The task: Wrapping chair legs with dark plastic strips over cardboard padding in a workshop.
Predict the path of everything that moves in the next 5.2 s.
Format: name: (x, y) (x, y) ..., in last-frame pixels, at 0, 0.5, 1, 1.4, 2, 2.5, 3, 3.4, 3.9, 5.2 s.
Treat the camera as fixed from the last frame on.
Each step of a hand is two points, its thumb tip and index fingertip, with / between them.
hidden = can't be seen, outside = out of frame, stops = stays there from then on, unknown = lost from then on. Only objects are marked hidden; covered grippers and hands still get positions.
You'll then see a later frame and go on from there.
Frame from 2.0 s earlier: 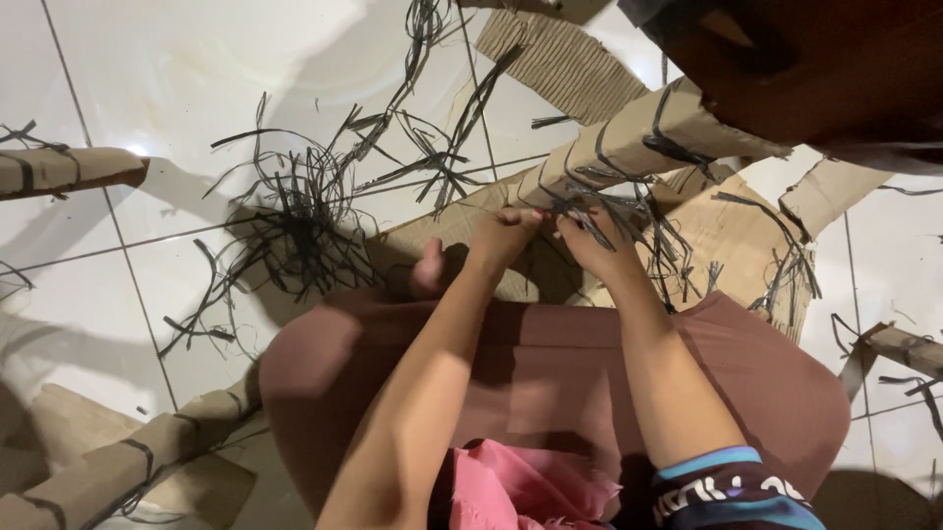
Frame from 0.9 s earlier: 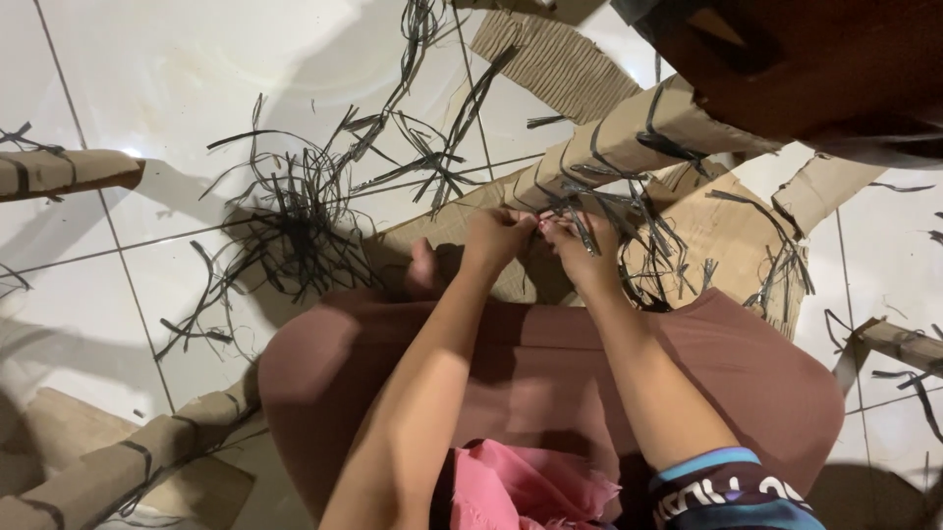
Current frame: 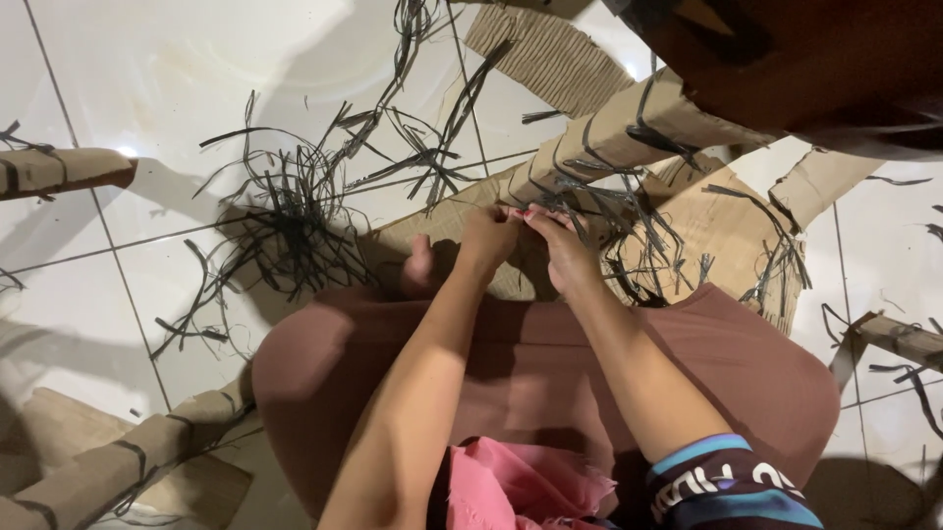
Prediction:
wooden chair partly wrapped in cardboard: (784, 62) (784, 62) (784, 62) (784, 62) (784, 62) (801, 25) outside outside outside outside
dark plastic strip: (536, 206) (536, 207) (536, 206) (538, 206) (539, 202) (568, 180) (561, 162) (533, 155) (483, 138) hidden
left hand: (515, 219)/(517, 224) (525, 213)/(526, 212) (527, 220)/(526, 221) (522, 215)/(522, 221) (516, 203)/(516, 213) (568, 215)/(547, 142) (588, 156)/(575, 139) (565, 145)/(549, 126) (509, 135)/(500, 92) (647, 186)/(617, 177)
right hand: (518, 219)/(525, 209) (523, 221)/(540, 214) (525, 221)/(537, 217) (531, 230)/(528, 214) (555, 206)/(551, 217) (565, 214)/(575, 221) (583, 197)/(588, 190) (580, 227)/(581, 210) (498, 204)/(493, 179) (674, 145)/(718, 114)

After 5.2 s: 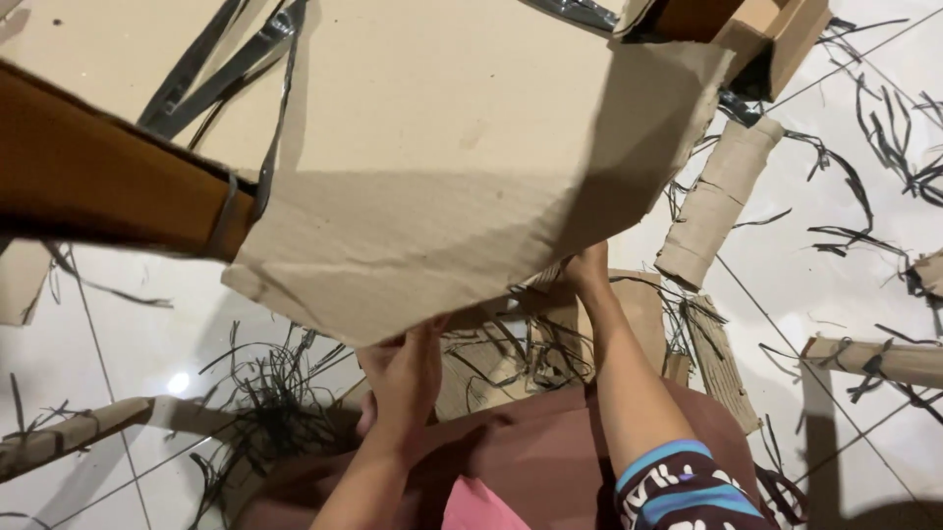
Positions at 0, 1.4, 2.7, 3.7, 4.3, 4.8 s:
wooden chair partly wrapped in cardboard: (442, 132) (292, 173) (207, 236) (207, 236) (269, 198) (319, 182)
small brown cardboard piece: hidden hidden (498, 427) (413, 339) (433, 312) (448, 320)
left hand: (437, 313)/(420, 313) (122, 310)/(140, 302) (476, 470)/(463, 366) (390, 327)/(352, 306) (433, 296)/(393, 287) (448, 310)/(409, 283)
right hand: (549, 252)/(570, 221) (385, 341)/(420, 299) (521, 409)/(491, 399) (454, 309)/(454, 285) (569, 161)/(542, 163) (622, 216)/(570, 156)

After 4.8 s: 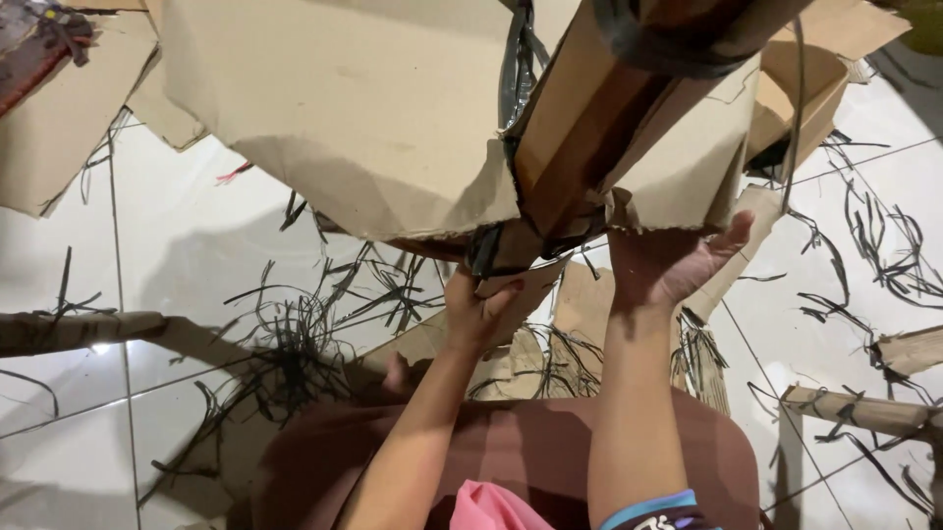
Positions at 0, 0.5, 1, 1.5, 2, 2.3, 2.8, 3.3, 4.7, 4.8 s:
wooden chair partly wrapped in cardboard: (508, 125) (554, 121) (596, 132) (588, 140) stops
small brown cardboard piece: (523, 291) (520, 289) (535, 279) (526, 288) (521, 296) (520, 281) (520, 281) (510, 268) (523, 267) (521, 265)
dark plastic strip: hidden hidden hidden (567, 336) (559, 325) (587, 319) (582, 286) (540, 323) (552, 276) (549, 272)
left hand: (523, 284)/(491, 252) (521, 266)/(500, 219) (533, 252)/(521, 238) (507, 308)/(457, 262) (510, 297)/(488, 270) (493, 292)/(479, 268) (494, 299)/(467, 258) (528, 307)/(533, 311) (505, 264)/(499, 261) (502, 256)/(493, 255)
right hand: (769, 202)/(684, 164) (735, 227)/(723, 183) (786, 258)/(737, 202) (577, 346)/(578, 329) (537, 322)/(545, 323) (576, 300)/(568, 290) (591, 313)/(599, 309) (553, 341)/(551, 335) (578, 273)/(580, 289) (589, 276)/(594, 283)

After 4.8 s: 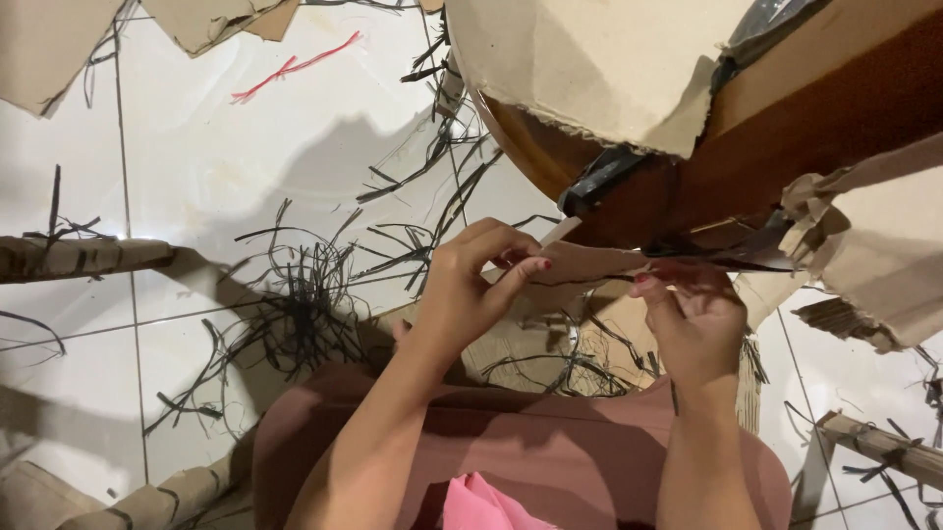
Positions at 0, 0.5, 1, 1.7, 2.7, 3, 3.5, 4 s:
small brown cardboard piece: (575, 272) (585, 274) (583, 274) (581, 261) (578, 263) (586, 253) (593, 260) (584, 262)
dark plastic strip: (604, 280) (638, 292) (660, 277) (600, 273) (544, 231) (550, 245) (554, 252) (535, 224)
left hand: (554, 259)/(543, 256) (546, 256)/(541, 255) (552, 253)/(541, 253) (559, 235)/(559, 217) (550, 241)/(570, 266) (585, 278)/(579, 273) (584, 260)/(583, 257) (580, 252)/(567, 224)
right hand: (647, 287)/(651, 295) (719, 309)/(686, 296) (678, 322)/(692, 300) (619, 268)/(608, 285) (636, 261)/(624, 271) (623, 255)/(629, 245) (631, 268)/(649, 264) (610, 270)/(634, 257)

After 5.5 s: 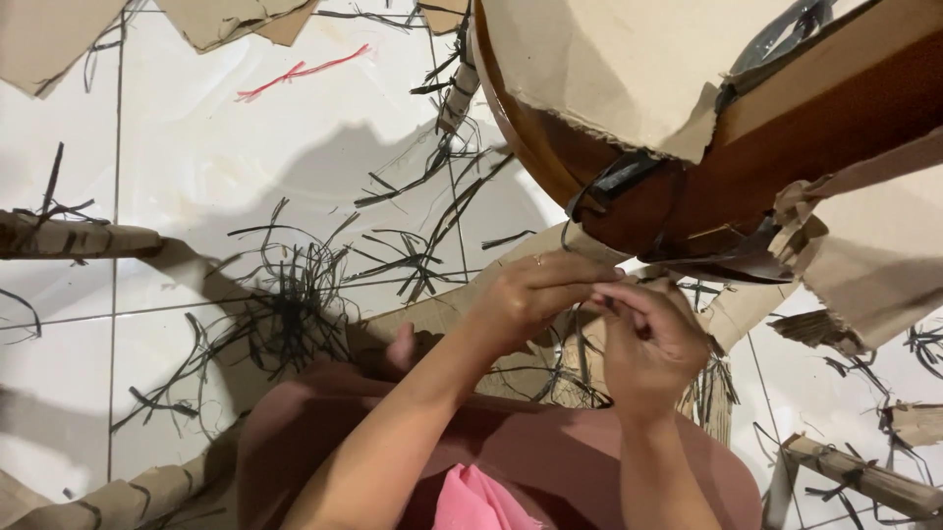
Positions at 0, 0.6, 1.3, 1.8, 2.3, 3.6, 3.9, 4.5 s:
dark plastic strip: (589, 297) (614, 292) (606, 280) (622, 276) (623, 275) (594, 263) (595, 264) (605, 271)
left hand: (604, 305)/(606, 290) (596, 284)/(590, 286) (599, 294)/(597, 302) (600, 290)/(602, 296) (597, 285)/(594, 284) (572, 262)/(559, 267) (575, 261)/(563, 264) (604, 296)/(611, 293)
right hand: (603, 290)/(604, 289) (636, 308)/(637, 303) (599, 281)/(596, 277) (613, 286)/(602, 294) (637, 282)/(640, 281) (643, 278)/(625, 287) (634, 258)/(623, 268) (594, 296)/(621, 267)

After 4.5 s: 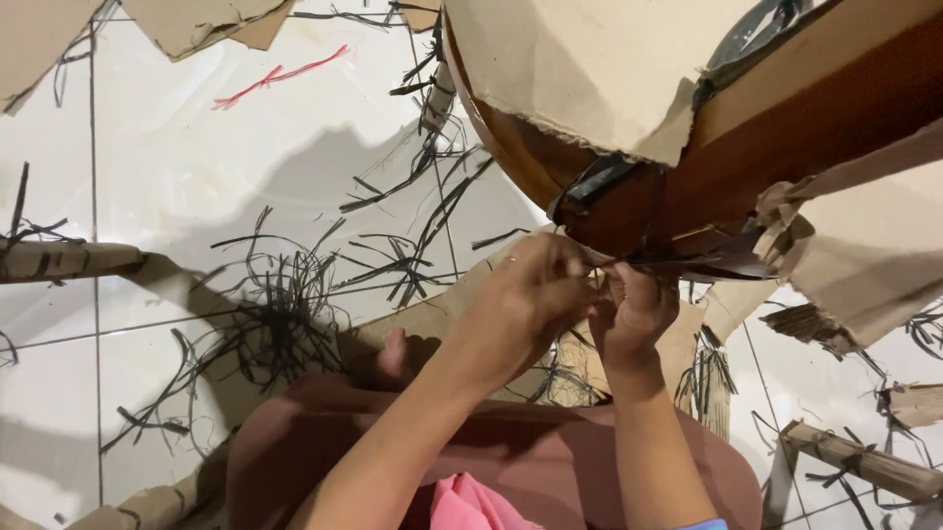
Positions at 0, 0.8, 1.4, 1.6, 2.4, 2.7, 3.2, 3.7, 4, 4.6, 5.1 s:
dark plastic strip: (597, 271) (629, 282) (609, 291) (610, 273) (614, 271) (594, 267) (601, 263) stops
left hand: (595, 299)/(602, 295) (609, 294)/(616, 285) (613, 292)/(606, 290) (615, 288)/(613, 286) (596, 282)/(607, 264) (594, 292)/(597, 286) (584, 273)/(595, 247) (586, 269)/(601, 245) (589, 271)/(591, 238) (597, 286)/(598, 268) (591, 272)/(596, 266)
right hand: (587, 295)/(614, 264) (650, 303)/(639, 317) (620, 276)/(613, 290) (624, 276)/(618, 294) (619, 275)/(609, 290) (617, 273)/(608, 281) (609, 269)/(602, 291) (617, 259)/(601, 270) (626, 274)/(604, 283) (607, 290)/(600, 284) (613, 278)/(614, 279)

